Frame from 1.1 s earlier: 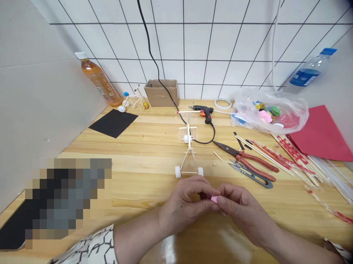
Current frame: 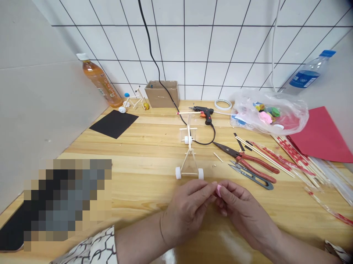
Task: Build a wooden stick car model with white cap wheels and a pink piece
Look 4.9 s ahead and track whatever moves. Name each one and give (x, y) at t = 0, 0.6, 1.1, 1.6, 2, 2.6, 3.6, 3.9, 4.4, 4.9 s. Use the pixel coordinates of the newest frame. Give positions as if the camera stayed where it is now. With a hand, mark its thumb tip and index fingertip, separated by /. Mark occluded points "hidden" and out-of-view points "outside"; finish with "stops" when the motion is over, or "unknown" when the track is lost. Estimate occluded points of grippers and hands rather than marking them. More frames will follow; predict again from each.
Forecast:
small pink clay piece: (218, 190) (215, 195) (214, 195) (214, 193) (216, 198) (216, 195) (217, 195) (216, 191) (217, 201) (219, 201)
left hand: (211, 198)/(223, 187) (216, 196)/(222, 191) (218, 198)/(220, 196) (219, 197)/(220, 190) (221, 203)/(223, 197) (220, 204)/(218, 194) (218, 193)/(220, 190) (219, 193)/(217, 187) (223, 202)/(217, 203) (223, 202)/(215, 206)
right hand: (219, 187)/(216, 196) (217, 192)/(214, 202) (215, 193)/(216, 204) (223, 187)/(219, 194) (221, 192)/(224, 202) (217, 201)/(219, 199) (220, 191)/(217, 203) (219, 191)/(216, 200) (217, 208)/(214, 197) (216, 205)/(215, 203)

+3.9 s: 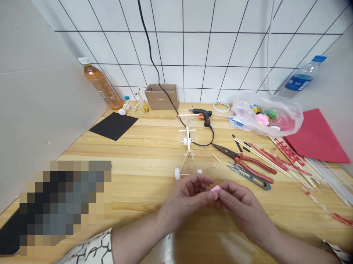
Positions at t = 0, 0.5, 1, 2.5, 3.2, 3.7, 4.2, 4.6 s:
small pink clay piece: (215, 191) (216, 201) (218, 201) (216, 197) (218, 196) (217, 199) (218, 198) (216, 196)
left hand: (217, 193)/(216, 187) (222, 201)/(215, 203) (222, 202)/(214, 206) (223, 198)/(216, 203) (221, 195)/(214, 202) (218, 192)/(214, 205) (220, 197)/(212, 204) (220, 196)/(215, 203)
right hand: (217, 191)/(215, 200) (216, 208)/(213, 197) (214, 205)/(214, 203) (221, 191)/(219, 196) (221, 194)/(217, 191) (217, 203)/(215, 201) (216, 202)/(213, 198) (215, 201)/(212, 197)

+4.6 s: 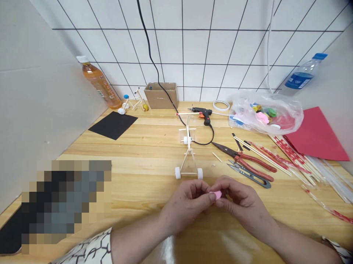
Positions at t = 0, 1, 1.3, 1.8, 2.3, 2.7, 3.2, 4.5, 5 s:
left hand: (220, 194)/(215, 201) (218, 191)/(216, 203) (219, 191)/(217, 203) (219, 192)/(212, 198) (217, 188)/(214, 199) (221, 195)/(212, 198) (218, 191)/(211, 196) (214, 193)/(216, 184) (214, 198)/(221, 183)
right hand: (215, 199)/(212, 195) (221, 191)/(216, 186) (223, 190)/(219, 185) (218, 191)/(216, 193) (220, 191)/(218, 191) (215, 193)/(217, 195) (217, 192)/(216, 193) (220, 188)/(217, 185) (218, 189)/(217, 186)

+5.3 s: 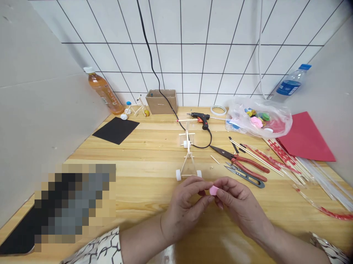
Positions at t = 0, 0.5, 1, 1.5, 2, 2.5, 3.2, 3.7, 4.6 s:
small pink clay piece: (213, 190) (213, 193) (213, 194) (215, 190) (214, 193) (214, 194) (214, 194) (196, 170) (191, 163)
left hand: (211, 198)/(217, 186) (213, 197)/(216, 190) (214, 201)/(216, 191) (216, 202)/(211, 188) (215, 191)/(210, 198) (216, 192)/(210, 198) (217, 193)/(211, 199) (196, 170)/(195, 177) (191, 164)/(190, 170)
right hand: (215, 190)/(214, 187) (214, 193)/(215, 192) (215, 193)/(214, 194) (218, 188)/(214, 188) (219, 187)/(214, 184) (216, 189)/(214, 190) (215, 188)/(211, 191) (206, 176)/(205, 169) (197, 156)/(193, 155)

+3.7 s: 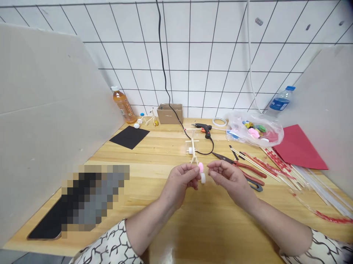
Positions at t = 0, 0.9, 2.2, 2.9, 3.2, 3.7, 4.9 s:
small pink clay piece: (201, 168) (197, 163) (195, 164) (193, 165) (193, 164) (192, 164) (195, 158)
left hand: (201, 168)/(200, 175) (197, 163)/(196, 168) (194, 161)/(196, 166) (195, 162)/(196, 167) (195, 162)/(196, 167) (194, 161)/(195, 166) (193, 154)/(195, 162)
right hand: (209, 173)/(209, 168) (202, 156)/(198, 156) (202, 175)/(193, 160) (200, 177)/(193, 159) (201, 177)/(193, 159) (200, 177)/(192, 159) (198, 162)/(194, 159)

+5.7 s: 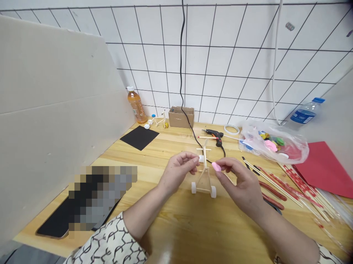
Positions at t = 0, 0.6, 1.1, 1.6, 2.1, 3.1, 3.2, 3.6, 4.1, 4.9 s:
left hand: (201, 159)/(199, 160) (199, 151)/(199, 148) (201, 150)/(202, 151) (194, 151)/(192, 153) (188, 155)/(186, 158) (203, 178)/(207, 175) (205, 176)/(206, 180) (207, 174)/(203, 183) (208, 173)/(212, 178) (208, 173)/(213, 173)
right hand: (218, 171)/(216, 167) (220, 165)/(220, 161) (219, 166)/(219, 162) (220, 166)/(219, 162) (220, 166)/(219, 161) (216, 173)/(215, 167) (215, 174)/(214, 167) (213, 174)/(210, 169) stops

